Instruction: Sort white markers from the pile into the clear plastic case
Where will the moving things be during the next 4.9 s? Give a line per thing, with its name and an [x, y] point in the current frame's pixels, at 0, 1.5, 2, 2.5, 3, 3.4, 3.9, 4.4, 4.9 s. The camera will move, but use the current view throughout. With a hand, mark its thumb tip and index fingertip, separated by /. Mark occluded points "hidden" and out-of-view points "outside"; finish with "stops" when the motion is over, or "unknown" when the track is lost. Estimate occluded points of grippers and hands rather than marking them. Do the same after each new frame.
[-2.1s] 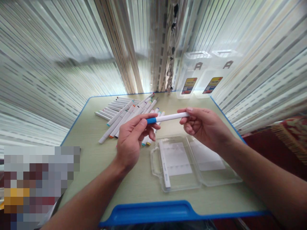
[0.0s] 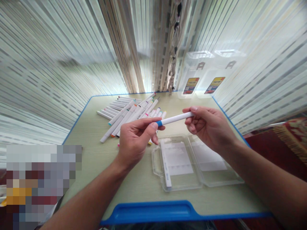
white marker with blue caps: [173, 119] [169, 120] [176, 129] [178, 133] [177, 131] [170, 129] [170, 128] [166, 124] [165, 123]
left hand: [159, 125]/[162, 119] [161, 124]/[160, 121] [168, 129]/[168, 128] [166, 131]/[174, 131] [161, 126]/[167, 128] [158, 124]/[164, 126] [154, 121]/[158, 122] [150, 119]/[154, 120] [147, 118]/[152, 118]
right hand: [189, 108]/[184, 111] [186, 112]/[182, 115] [171, 132]/[172, 131] [169, 136]/[172, 137] [169, 136]/[169, 134] [171, 129]/[174, 138] [171, 134]/[167, 129] [178, 125]/[171, 122] [183, 127]/[176, 119]

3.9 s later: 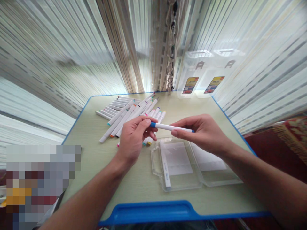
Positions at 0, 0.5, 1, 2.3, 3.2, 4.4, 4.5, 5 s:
white marker with blue caps: [169, 128] [165, 123] [164, 122] [167, 120] [170, 116] [172, 116] [172, 117] [169, 120]
left hand: [153, 120]/[157, 122] [149, 118]/[153, 119] [147, 118]/[151, 118] [148, 116]/[153, 118] [148, 118]/[158, 115] [154, 120]/[158, 117] [154, 121]/[158, 118] [155, 121]/[157, 119]
right hand: [170, 134]/[167, 129] [177, 125]/[170, 122] [182, 127]/[175, 119] [188, 116]/[178, 117] [187, 106]/[183, 110] [188, 105]/[183, 111] [188, 106]/[182, 111] [185, 112]/[180, 116]

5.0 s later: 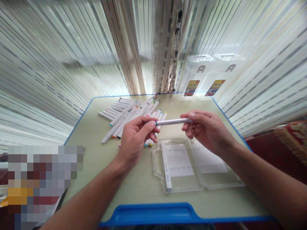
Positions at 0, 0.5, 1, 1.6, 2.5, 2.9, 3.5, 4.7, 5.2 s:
white marker with blue caps: [171, 121] [169, 125] [177, 132] [179, 132] [170, 128] [168, 126] [168, 122] [175, 119] [177, 119]
left hand: [158, 123]/[159, 121] [162, 126]/[160, 124] [171, 136]/[170, 131] [172, 137]/[172, 132] [159, 122]/[161, 123] [156, 119]/[157, 121] [151, 118]/[154, 120] [163, 126]/[167, 116] [163, 127]/[169, 118]
right hand: [187, 115]/[182, 118] [179, 123]/[178, 123] [171, 133]/[175, 134] [170, 135]/[174, 135] [175, 129]/[170, 130] [178, 126]/[174, 128] [184, 119]/[177, 119] [189, 109]/[184, 113] [189, 110]/[185, 114]

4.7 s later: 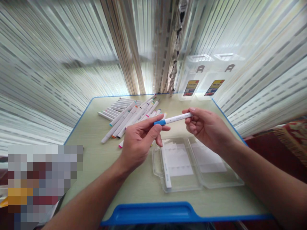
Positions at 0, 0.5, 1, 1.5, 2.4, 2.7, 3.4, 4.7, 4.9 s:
white marker with blue caps: [174, 119] [176, 119] [173, 123] [178, 132] [162, 122] [164, 123] [162, 125] [162, 130] [167, 135]
left hand: [162, 126]/[166, 115] [162, 126]/[168, 117] [165, 126]/[165, 124] [173, 134]/[173, 133] [148, 118]/[148, 118] [151, 119]/[150, 119] [158, 122]/[154, 115] [164, 127]/[159, 121] [170, 136]/[166, 126]
right hand: [188, 109]/[183, 112] [188, 110]/[184, 113] [177, 123]/[177, 122] [170, 136]/[172, 135] [176, 130]/[173, 120] [177, 133]/[175, 122] [171, 137]/[169, 135] [168, 149]/[167, 150] [168, 150]/[168, 149]

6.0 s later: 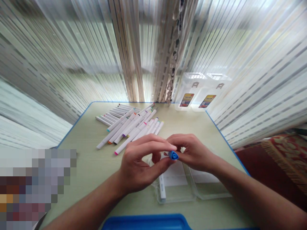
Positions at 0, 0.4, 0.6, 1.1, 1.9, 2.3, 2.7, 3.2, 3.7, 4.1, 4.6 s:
white marker with blue caps: [172, 155] [170, 154] [170, 154] [164, 146] [161, 144] [159, 143] [162, 148] [162, 148] [171, 164] [173, 154] [170, 161]
left hand: [172, 162]/[178, 152] [171, 163]/[177, 151] [170, 163]/[176, 151] [164, 152]/[166, 139] [159, 140]/[156, 126] [153, 125]/[150, 123] [158, 129]/[156, 134] [161, 132]/[158, 138] [170, 141]/[164, 135] [160, 132]/[160, 127] [172, 186]/[178, 182]
right hand: [165, 153]/[164, 154] [166, 153]/[163, 153] [166, 153]/[163, 152] [165, 155]/[163, 154] [164, 159]/[163, 158] [166, 162]/[165, 164] [180, 163]/[164, 168] [187, 175]/[162, 161] [165, 150]/[166, 162] [167, 150]/[170, 150] [165, 156]/[165, 140]

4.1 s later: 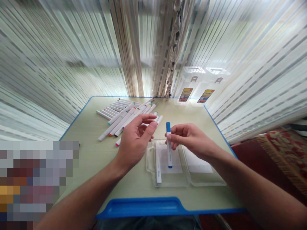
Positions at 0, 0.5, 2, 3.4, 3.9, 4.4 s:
white marker with blue caps: [169, 145] [167, 152] [163, 161] stops
left hand: [158, 124]/[158, 120] [168, 171]/[173, 168] [165, 190]/[169, 182] [165, 189]/[169, 183] [164, 188]/[169, 183] [165, 189]/[168, 186]
right hand: [164, 141]/[167, 141] [162, 147]/[163, 133] [163, 155]/[160, 144] [162, 156]/[161, 146] stops

